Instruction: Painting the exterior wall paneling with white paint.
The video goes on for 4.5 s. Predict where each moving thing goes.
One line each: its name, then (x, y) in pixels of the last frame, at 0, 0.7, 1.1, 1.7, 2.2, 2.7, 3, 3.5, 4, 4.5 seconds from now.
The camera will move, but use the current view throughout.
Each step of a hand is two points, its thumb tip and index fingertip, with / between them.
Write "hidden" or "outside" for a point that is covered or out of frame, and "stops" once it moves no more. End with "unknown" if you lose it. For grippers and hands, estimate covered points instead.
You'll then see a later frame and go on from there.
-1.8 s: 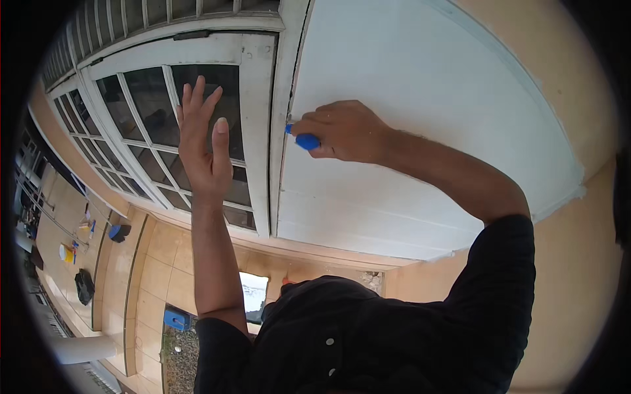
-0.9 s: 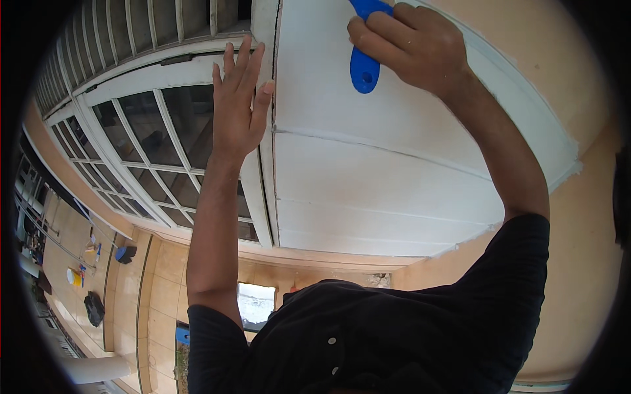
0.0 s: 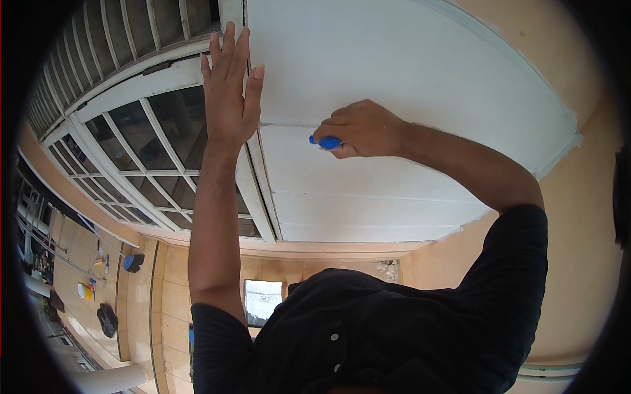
paintbrush with blue handle: (323, 142) (373, 61) (364, 160) (386, 158) (434, 75) (429, 121) (425, 144) (481, 64) (462, 110) (452, 136)
left hand: (261, 67)/(247, 29) (262, 72)/(257, 36) (281, 71)/(276, 33) (315, 65)/(315, 29) (334, 63)/(336, 30) (333, 65)/(333, 34) (359, 76)/(363, 44) (382, 79)/(385, 44) (374, 91)/(376, 62) (365, 104)/(370, 83)
right hand: (333, 144)/(322, 135) (377, 68)/(374, 54) (369, 166)/(368, 170) (387, 165)/(387, 169) (436, 91)/(431, 94) (486, 48)/(486, 36) (429, 157)/(429, 156) (483, 84)/(481, 72) (466, 118)/(468, 105) (457, 153)/(453, 150)

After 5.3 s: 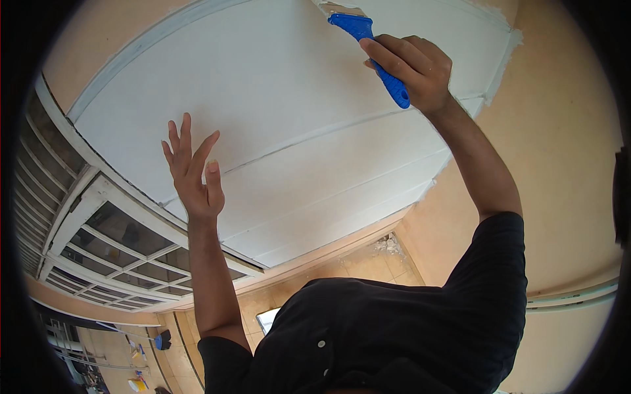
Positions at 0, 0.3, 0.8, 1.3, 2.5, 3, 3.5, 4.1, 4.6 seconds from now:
paintbrush with blue handle: (359, 32) (344, 106) (337, 184) (253, 205) (204, 225) (203, 245) (233, 210) (235, 224) (254, 256)
left hand: (212, 158)/(218, 133) (223, 154)/(231, 131) (186, 193)/(183, 179) (143, 265)/(138, 259) (273, 281)/(257, 244) (264, 276)/(240, 248) (167, 321)/(178, 313) (191, 329)/(199, 322) (209, 337)/(217, 332)
right hand: (362, 59)/(361, 42) (359, 128)/(347, 119) (344, 175)/(344, 172) (239, 182)/(248, 190) (199, 229)/(215, 223) (196, 246)/(213, 244) (243, 184)/(235, 196) (243, 221)/(239, 233) (260, 234)/(263, 251)

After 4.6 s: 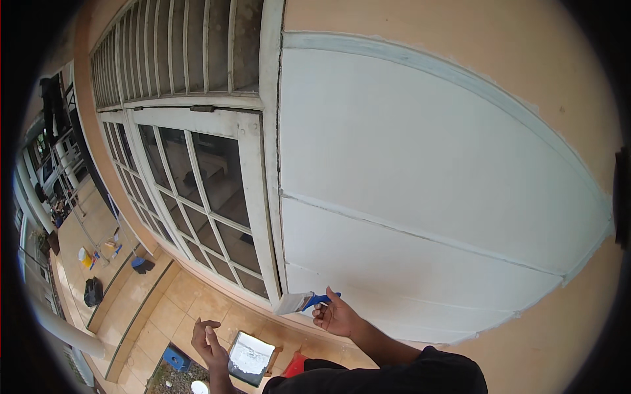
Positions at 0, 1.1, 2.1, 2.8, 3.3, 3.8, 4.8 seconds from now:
paintbrush with blue handle: (309, 300) (346, 344) (276, 228) (288, 211) (317, 212) (350, 213) (324, 358)
left hand: (208, 326)/(218, 328) (237, 366)/(228, 358) (244, 371)/(240, 364) (246, 367)/(244, 361) (243, 369)/(242, 362) (243, 370)/(243, 364) (247, 375)/(241, 365)
right hand: (330, 287)/(320, 302) (359, 349)/(356, 344) (287, 232)/(278, 228) (296, 216)/(288, 212) (321, 158)/(311, 144) (357, 214)/(356, 208) (330, 364)/(332, 359)

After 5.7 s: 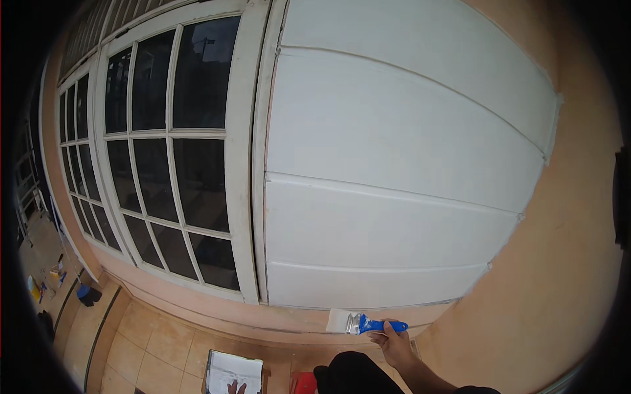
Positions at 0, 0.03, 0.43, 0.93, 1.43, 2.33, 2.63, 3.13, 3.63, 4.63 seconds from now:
paintbrush with blue handle: (367, 324) (363, 326) (325, 330) (265, 367) (245, 337) (237, 362) (241, 357) (264, 373) (243, 358) (254, 352)
left hand: outside/(245, 384) outside/(246, 383) (245, 354)/(219, 335) (225, 382)/(203, 377) (194, 386)/(172, 380) outside outside outside outside outside
right hand: (388, 323)/(383, 321) (385, 325)/(379, 324) (340, 328)/(335, 327) (264, 362)/(266, 361) (250, 331)/(252, 329) (234, 358)/(237, 355) (240, 351)/(242, 351) (275, 374)/(270, 377) (242, 352)/(245, 353) (268, 348)/(263, 354)

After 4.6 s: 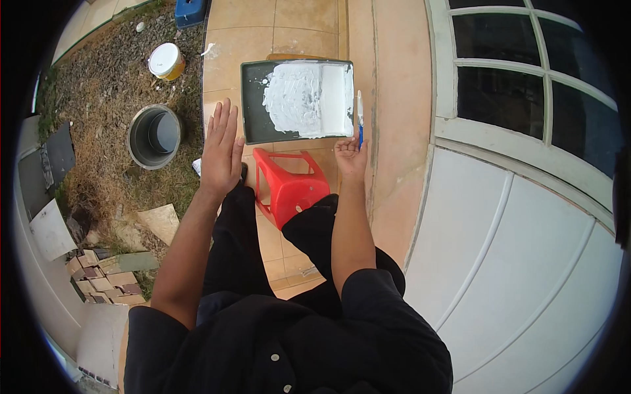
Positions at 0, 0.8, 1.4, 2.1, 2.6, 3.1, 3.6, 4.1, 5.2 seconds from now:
paintbrush with blue handle: (360, 120) (495, 209) (536, 361) hidden hidden hidden hidden hidden hidden
left hand: (241, 136)/(236, 105) (504, 115)/(539, 68) unknown
right hand: (369, 139)/(359, 132) (487, 235)/(484, 222) (520, 376)/(525, 368) unknown

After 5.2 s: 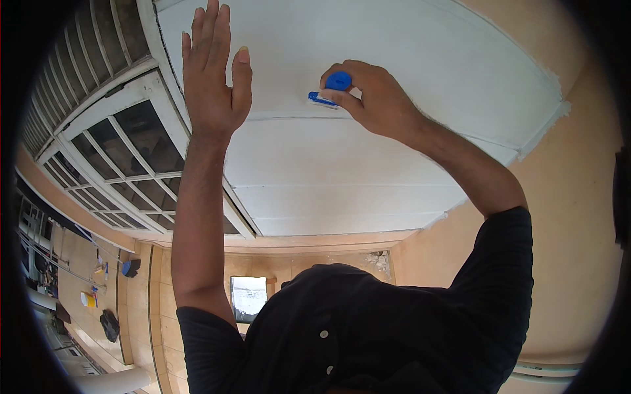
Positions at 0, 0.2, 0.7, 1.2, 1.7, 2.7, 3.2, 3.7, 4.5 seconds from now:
paintbrush with blue handle: (329, 94) (348, 20) (313, 141) (306, 34) (412, 17) (408, 28) (401, 90) (420, 61) (463, 40)
right hand: (325, 98)/(327, 91) (339, 7)/(342, 3) (320, 147)/(314, 147) (317, 67)/(304, 65) (384, 14)/outside (407, 65)/(403, 54) (401, 101)/(402, 92) (422, 92)/(420, 83) (463, 49)/(465, 38)

